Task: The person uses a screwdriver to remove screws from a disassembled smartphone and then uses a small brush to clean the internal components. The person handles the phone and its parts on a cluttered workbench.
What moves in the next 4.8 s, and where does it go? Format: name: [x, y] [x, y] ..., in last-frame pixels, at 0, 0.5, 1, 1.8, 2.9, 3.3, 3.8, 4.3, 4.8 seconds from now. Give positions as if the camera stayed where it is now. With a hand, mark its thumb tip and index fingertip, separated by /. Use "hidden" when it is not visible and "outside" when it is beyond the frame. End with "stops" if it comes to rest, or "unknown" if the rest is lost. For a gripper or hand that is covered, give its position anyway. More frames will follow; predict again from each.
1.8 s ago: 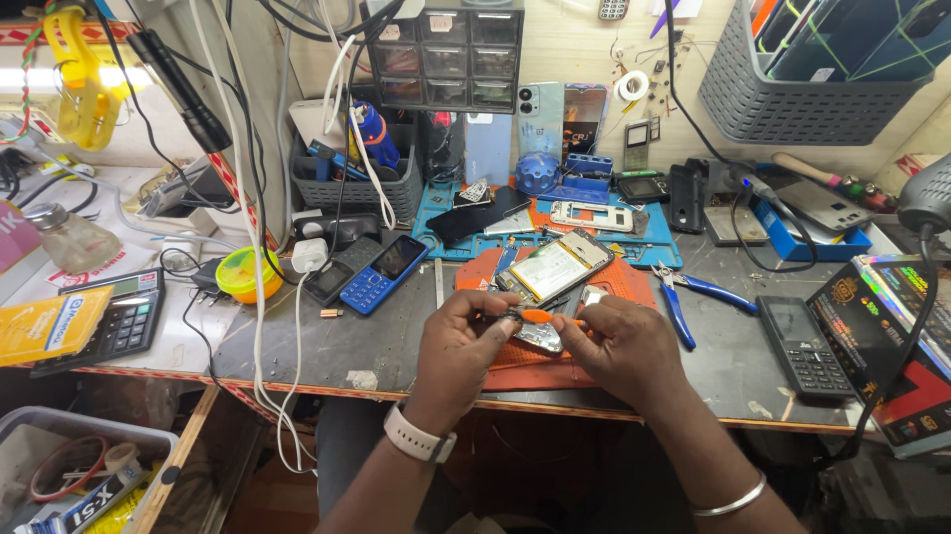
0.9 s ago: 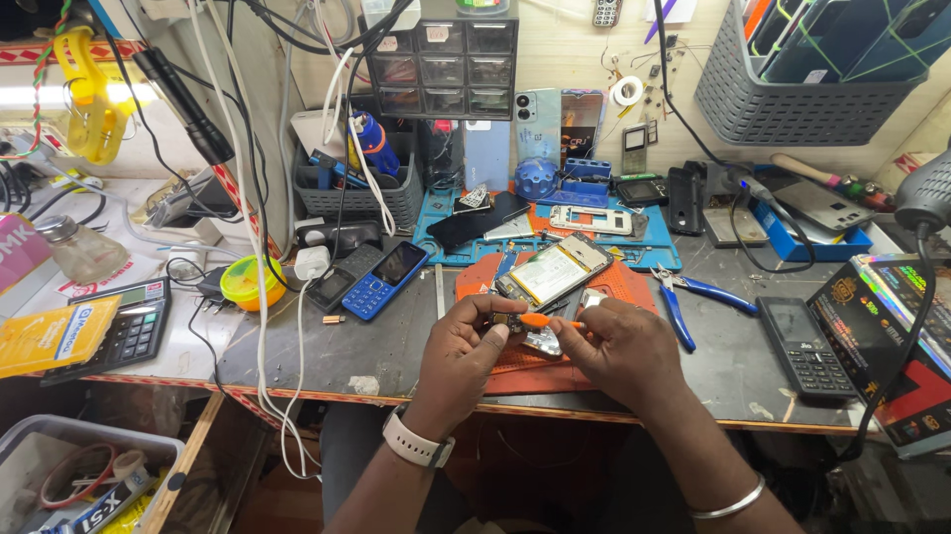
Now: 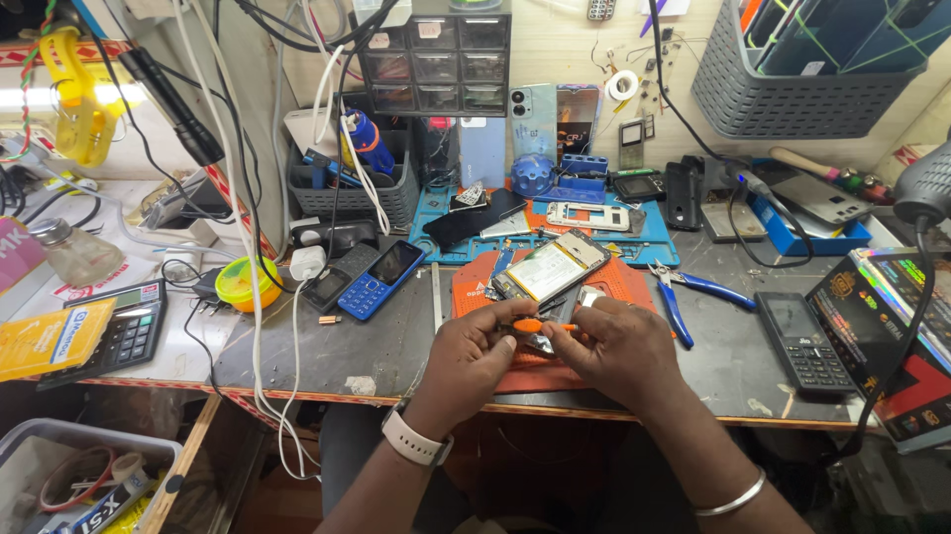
small circuit board: [519, 334] [517, 320] [514, 327] [509, 319] [507, 314] [508, 325] [504, 317] [514, 330] [514, 329]
left hand: [510, 340]/[528, 311] [504, 327]/[512, 310] [517, 336]/[512, 322] [509, 327]/[507, 307] [505, 325]/[508, 301] [507, 327]/[509, 305] [504, 328]/[504, 305] [517, 334]/[521, 312] [515, 329]/[514, 308]

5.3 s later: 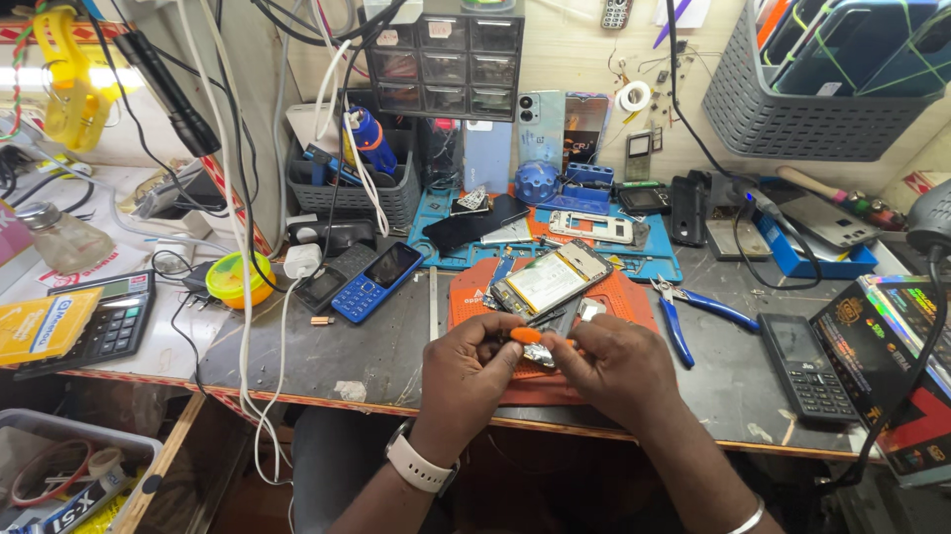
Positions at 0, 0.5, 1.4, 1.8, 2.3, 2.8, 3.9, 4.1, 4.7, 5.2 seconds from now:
orange toothbrush: [542, 340] [555, 318] [552, 337] [559, 326] [553, 328] [553, 332] [629, 285] [617, 301] [610, 287] [610, 287]
small circuit board: [513, 343] [520, 325] [502, 331] [499, 306] [509, 319] [509, 322] [513, 316] [518, 318] [574, 319] [572, 308]
left hand: [517, 342]/[518, 322] [515, 340]/[510, 320] [504, 335]/[497, 323] [503, 319]/[514, 310] [513, 333]/[528, 313] [512, 334]/[525, 309] [505, 332]/[518, 311] [511, 334]/[523, 324] [564, 286]/[549, 293] [561, 306]/[530, 262]
right hand: [548, 343]/[574, 356] [563, 322]/[591, 347] [559, 349]/[573, 345] [566, 339]/[570, 327] [560, 341]/[563, 323] [560, 348]/[560, 328] [629, 305]/[644, 285] [610, 315]/[632, 286] [594, 333]/[591, 322] [599, 321]/[594, 314]

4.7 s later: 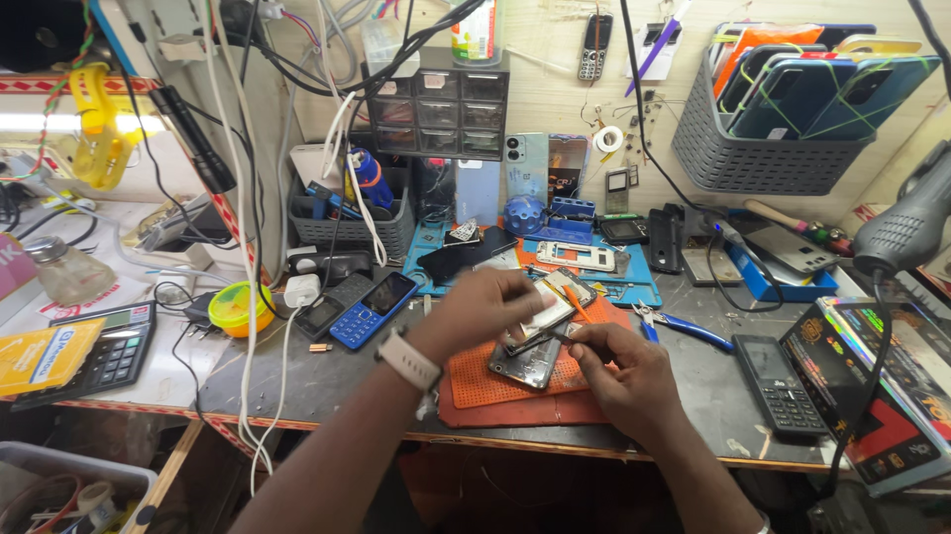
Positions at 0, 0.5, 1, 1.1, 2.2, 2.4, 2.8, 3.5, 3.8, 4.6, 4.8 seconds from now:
small circuit board: [559, 337] [557, 327] [548, 322] [552, 323] [548, 316] [553, 314] [562, 309] [571, 305] [569, 311] [563, 313] [556, 283]
opened smartphone with white battery: [547, 307] [544, 299] [527, 260] [521, 251] [541, 265] [544, 262] [552, 257] [560, 256] [562, 260] [554, 274] [545, 241]
left hand: [548, 306]/[535, 313] [547, 326]/[518, 285] [521, 255]/[526, 263] [521, 254]/[525, 254] [542, 266]/[544, 260] [545, 272]/[545, 258] [553, 285]/[547, 256] [554, 295]/[549, 255] [554, 303]/[550, 261] [548, 298]/[548, 266] [532, 280]/[533, 244]
right hand: [577, 350]/[574, 340] [582, 339]/[577, 332] [578, 344]/[573, 331] [573, 349]/[572, 334] [574, 326]/[574, 317] [577, 323]/[577, 319] [585, 317]/[584, 314] [589, 315]/[593, 306] [589, 314]/[592, 299] [584, 325]/[584, 309] [581, 325]/[607, 292]

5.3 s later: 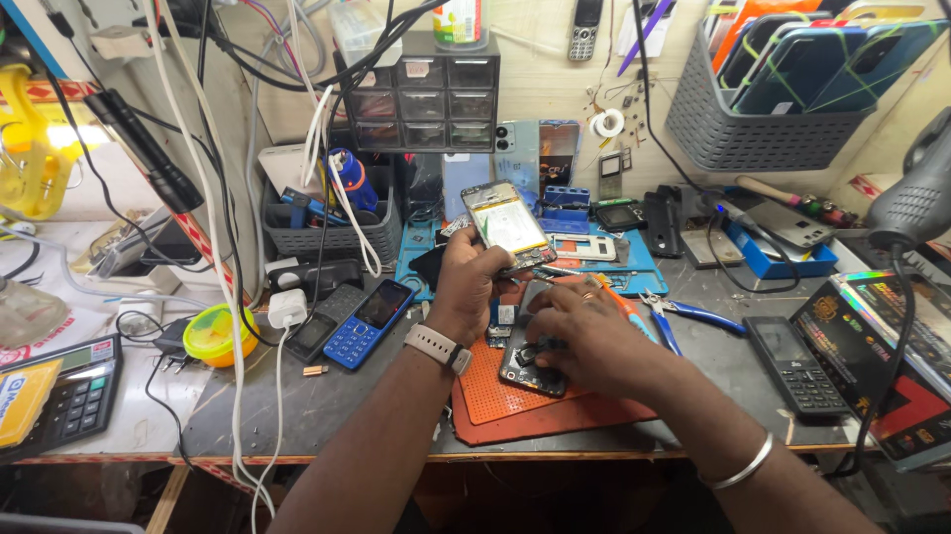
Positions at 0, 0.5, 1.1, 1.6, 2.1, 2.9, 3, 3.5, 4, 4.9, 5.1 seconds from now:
small circuit board: [532, 258] [532, 258] [531, 259] [535, 264] [558, 278] hidden hidden hidden hidden hidden hidden
opened smartphone with white battery: [508, 225] [508, 225] [508, 226] [507, 230] [535, 240] [549, 245] [550, 245] [548, 239] [481, 208] [489, 215] [492, 219]
small black speaker cover: [536, 350] [538, 350] [549, 343] [571, 307] [594, 269] [557, 293] [559, 293] [558, 289] [513, 248] [519, 253] [516, 259]
silver precision screwdriver: [602, 273] [602, 273] [602, 273] [602, 273] [602, 273] [602, 273] [602, 273] [602, 273] [602, 273] [586, 232] [583, 223]
left hand: [506, 254]/[495, 222] [506, 255]/[492, 224] [505, 254]/[492, 222] [509, 263]/[506, 227] [536, 276]/[524, 235] [540, 264]/[543, 236] [544, 275]/[543, 238] [541, 292]/[535, 235] [498, 256]/[481, 215] [510, 259]/[484, 216] [511, 260]/[479, 211]
right hand: [539, 363]/[528, 339] [542, 357]/[542, 347] [560, 352]/[551, 338] [550, 325]/[549, 322] [612, 274]/[590, 264] [566, 305]/[554, 285] [567, 305]/[551, 284] [580, 280]/[574, 270] [650, 236]/[655, 226] [565, 232]/[566, 226] [580, 223]/[588, 206]

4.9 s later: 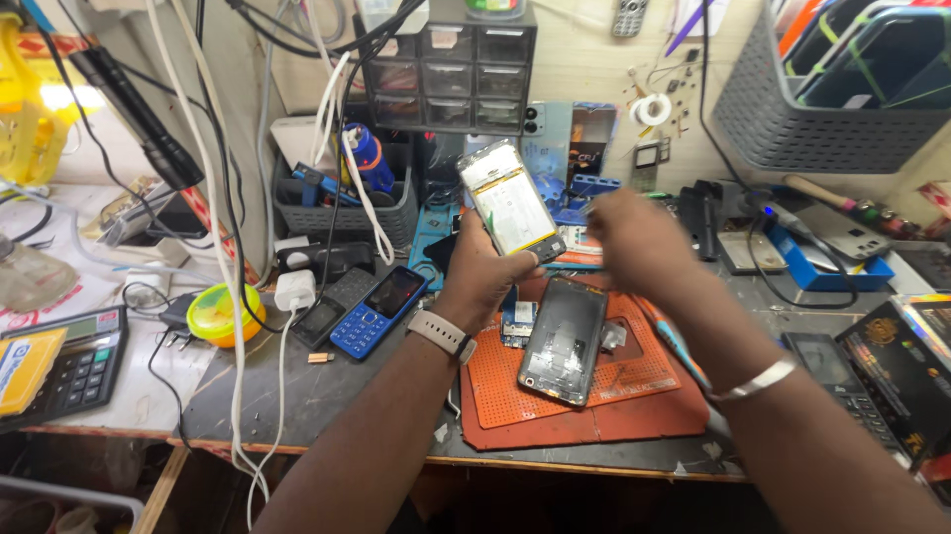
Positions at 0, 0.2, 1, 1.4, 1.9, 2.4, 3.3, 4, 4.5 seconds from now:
opened smartphone with white battery: [511, 206] [514, 211] [521, 221] [544, 229] [547, 236] [549, 238] [544, 233] [533, 225] [519, 217]
small black speaker cover: [542, 251] [538, 257] [538, 266] [563, 279] [562, 285] [563, 286] [559, 280] [548, 275] [536, 267]
silver precision screwdriver: [620, 232] [617, 222] [618, 250] [632, 235] [624, 238] [624, 239] [632, 235] [607, 251] [587, 257]
left hand: [532, 256]/[505, 206] [532, 257]/[501, 201] [532, 262]/[540, 254] [563, 282]/[564, 265] [561, 276]/[558, 274] [563, 275]/[556, 274] [555, 280]/[555, 260] [545, 278]/[548, 250] [532, 269]/[530, 242]
right hand: [593, 229]/[595, 222] [612, 221]/[622, 202] [604, 253]/[620, 222] [626, 233]/[644, 209] [619, 236]/[640, 212] [621, 237]/[641, 210] [621, 239]/[646, 212] [588, 256]/[613, 234] [580, 267]/[590, 243]

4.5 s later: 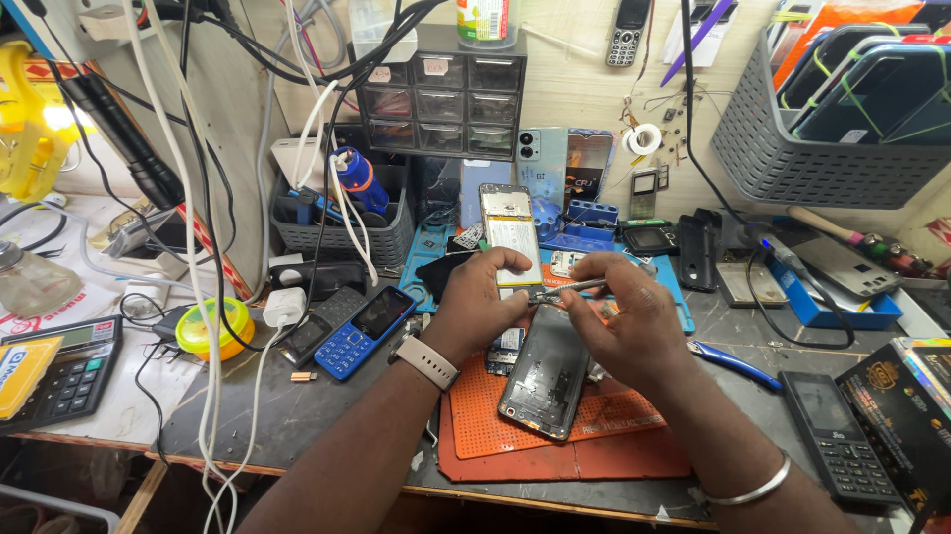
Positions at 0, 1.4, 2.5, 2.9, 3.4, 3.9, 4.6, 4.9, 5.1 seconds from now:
opened smartphone with white battery: [513, 243] [509, 241] [499, 236] [536, 266] [545, 271] stops
small black speaker cover: [528, 294] [524, 293] [517, 286] [538, 319] [538, 331] stops
silver precision screwdriver: [572, 288] [572, 285] [571, 326] [612, 280] stops
left hand: [524, 295]/[523, 268] [520, 292]/[526, 267] [504, 285]/[513, 241] [532, 306]/[543, 292] [551, 317]/[549, 304] stops
right hand: [568, 297]/[578, 273] [567, 297]/[582, 263] [566, 335]/[564, 298] [604, 286]/[617, 251] [610, 277]/[625, 245] stops

